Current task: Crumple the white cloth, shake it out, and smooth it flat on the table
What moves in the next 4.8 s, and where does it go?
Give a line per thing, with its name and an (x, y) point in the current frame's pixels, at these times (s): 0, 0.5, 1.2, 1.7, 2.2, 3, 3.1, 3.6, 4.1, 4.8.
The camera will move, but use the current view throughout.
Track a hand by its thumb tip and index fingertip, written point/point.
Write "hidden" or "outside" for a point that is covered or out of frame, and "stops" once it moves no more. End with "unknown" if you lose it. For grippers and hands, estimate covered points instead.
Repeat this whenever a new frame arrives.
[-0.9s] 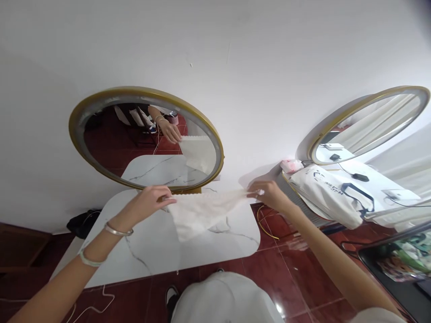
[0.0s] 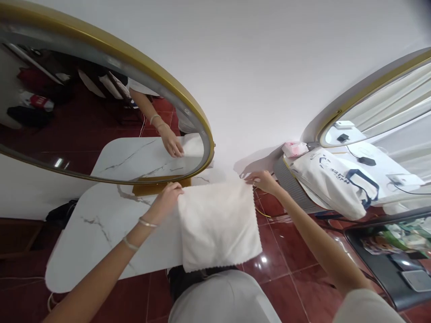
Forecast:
white cloth with scalloped edges: (219, 224) (215, 224) (213, 208) (216, 194) (218, 218) (208, 215) (204, 217) (203, 221) (183, 224) (173, 223)
left hand: (178, 194)/(185, 197) (205, 194)/(195, 186) (210, 187)/(205, 177) (212, 176)/(208, 167) (211, 233)/(208, 216) (203, 232)/(199, 217) (199, 235)/(195, 220) (174, 197)/(178, 191) (178, 205)/(172, 192) (185, 208)/(185, 194)
right hand: (247, 182)/(245, 182) (211, 196)/(214, 184) (211, 185)/(213, 173) (221, 177)/(224, 167) (227, 225)/(232, 207) (219, 222)/(220, 207) (215, 224)/(216, 209) (215, 225)/(215, 210) (184, 256)/(183, 229) (172, 256)/(172, 230)

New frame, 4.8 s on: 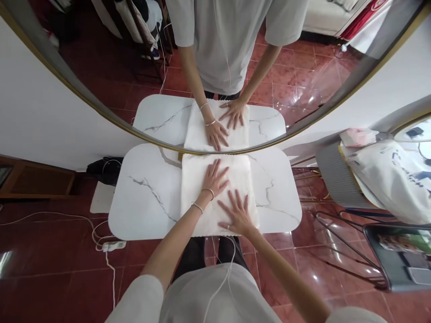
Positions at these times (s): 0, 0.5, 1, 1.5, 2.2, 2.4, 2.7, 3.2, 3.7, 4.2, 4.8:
white cloth with scalloped edges: (218, 195) (169, 197) (163, 191) (161, 178) (156, 178) (154, 178) (148, 190) (174, 214) (171, 219) (193, 217) (162, 13)
left hand: (229, 182)/(229, 169) (183, 183)/(185, 169) (158, 172)/(153, 161) (157, 172)/(152, 161) (151, 172)/(143, 161) (148, 175)/(135, 165) (139, 196)/(125, 187) (162, 212)/(152, 200) (152, 179)/(153, 183) (131, 223)/(161, 200) unknown
right hand: (218, 225)/(218, 202) (159, 240)/(158, 213) (171, 175)/(175, 161) (163, 155)/(167, 146) (156, 155)/(164, 144) (156, 157)/(160, 150) (143, 199)/(144, 184) (171, 236)/(168, 218) (173, 242)/(172, 225) (198, 217)/(202, 197) unknown

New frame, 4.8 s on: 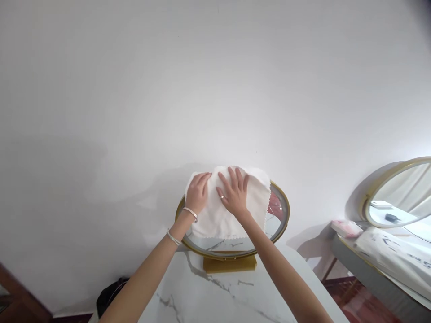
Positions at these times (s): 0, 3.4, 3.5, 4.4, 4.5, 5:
white cloth with scalloped edges: (227, 203) (232, 264) (232, 258) (264, 252) (258, 252) (274, 201)
left hand: (209, 182)/(212, 172) (216, 271)/(224, 264) (218, 263)/(224, 251) (254, 263)/(253, 250) (252, 266)/(250, 257) (265, 212)/(265, 208)

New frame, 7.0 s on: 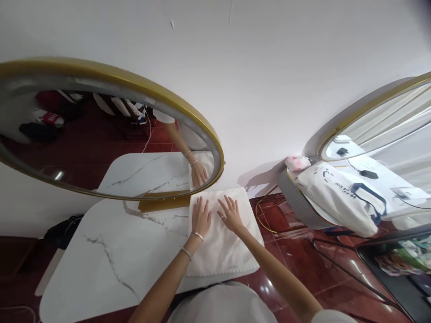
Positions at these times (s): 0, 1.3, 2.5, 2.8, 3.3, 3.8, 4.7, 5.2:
white cloth with scalloped edges: (221, 233) (224, 213) (225, 228) (221, 239) (220, 239) (179, 246) (144, 258) (118, 252)
left hand: (209, 211)/(209, 202) (218, 188)/(221, 181) (219, 239)/(215, 221) (208, 246)/(205, 232) (204, 214)/(202, 202) (173, 224)/(166, 210) (151, 268)/(146, 246) (118, 232)/(117, 219)
right hand: (220, 210)/(219, 200) (224, 189)/(226, 180) (233, 234)/(238, 216) (230, 255)/(236, 235) (229, 242)/(233, 223) (183, 226)/(187, 210) (154, 233)/(155, 216) (126, 230)/(131, 214)

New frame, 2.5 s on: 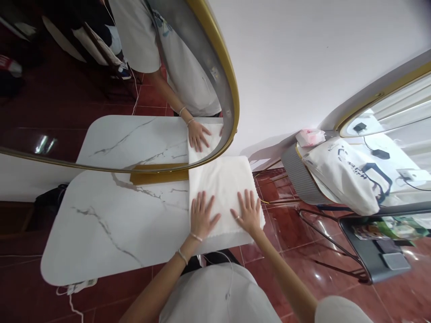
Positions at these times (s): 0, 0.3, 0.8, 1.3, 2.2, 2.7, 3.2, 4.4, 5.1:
white cloth with scalloped edges: (224, 203) (220, 213) (218, 213) (177, 218) (140, 229) (111, 223) (116, 204) (134, 205) (138, 234)
left hand: (218, 212)/(214, 196) (206, 219)/(204, 206) (202, 189)/(200, 176) (169, 197)/(160, 183) (149, 237)/(141, 219) (108, 204)/(105, 191) (106, 182)/(103, 172) (115, 214)/(112, 201) (117, 243)/(112, 228)
right hand: (232, 208)/(239, 192) (228, 226)/(235, 209) (227, 215)/(233, 199) (179, 200)/(183, 183) (148, 206)/(148, 190) (117, 202)/(121, 186) (115, 177)/(121, 167) (131, 217)/(129, 203) (137, 246)/(128, 234)

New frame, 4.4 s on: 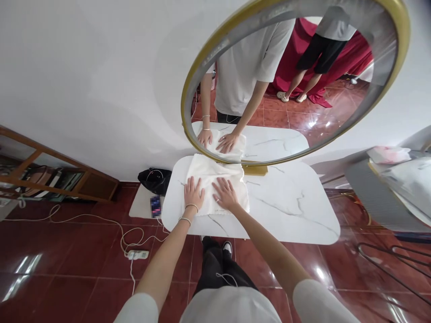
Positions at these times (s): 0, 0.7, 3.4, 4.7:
white cloth with scalloped edges: (215, 186) (222, 208) (210, 175) (221, 201)
left hand: (203, 190)/(200, 179) (205, 212)/(203, 199) (161, 222)/(162, 225) (207, 231)/(221, 226)
right hand: (214, 195)/(213, 183) (220, 218)/(217, 205) (209, 187)/(208, 176) unknown

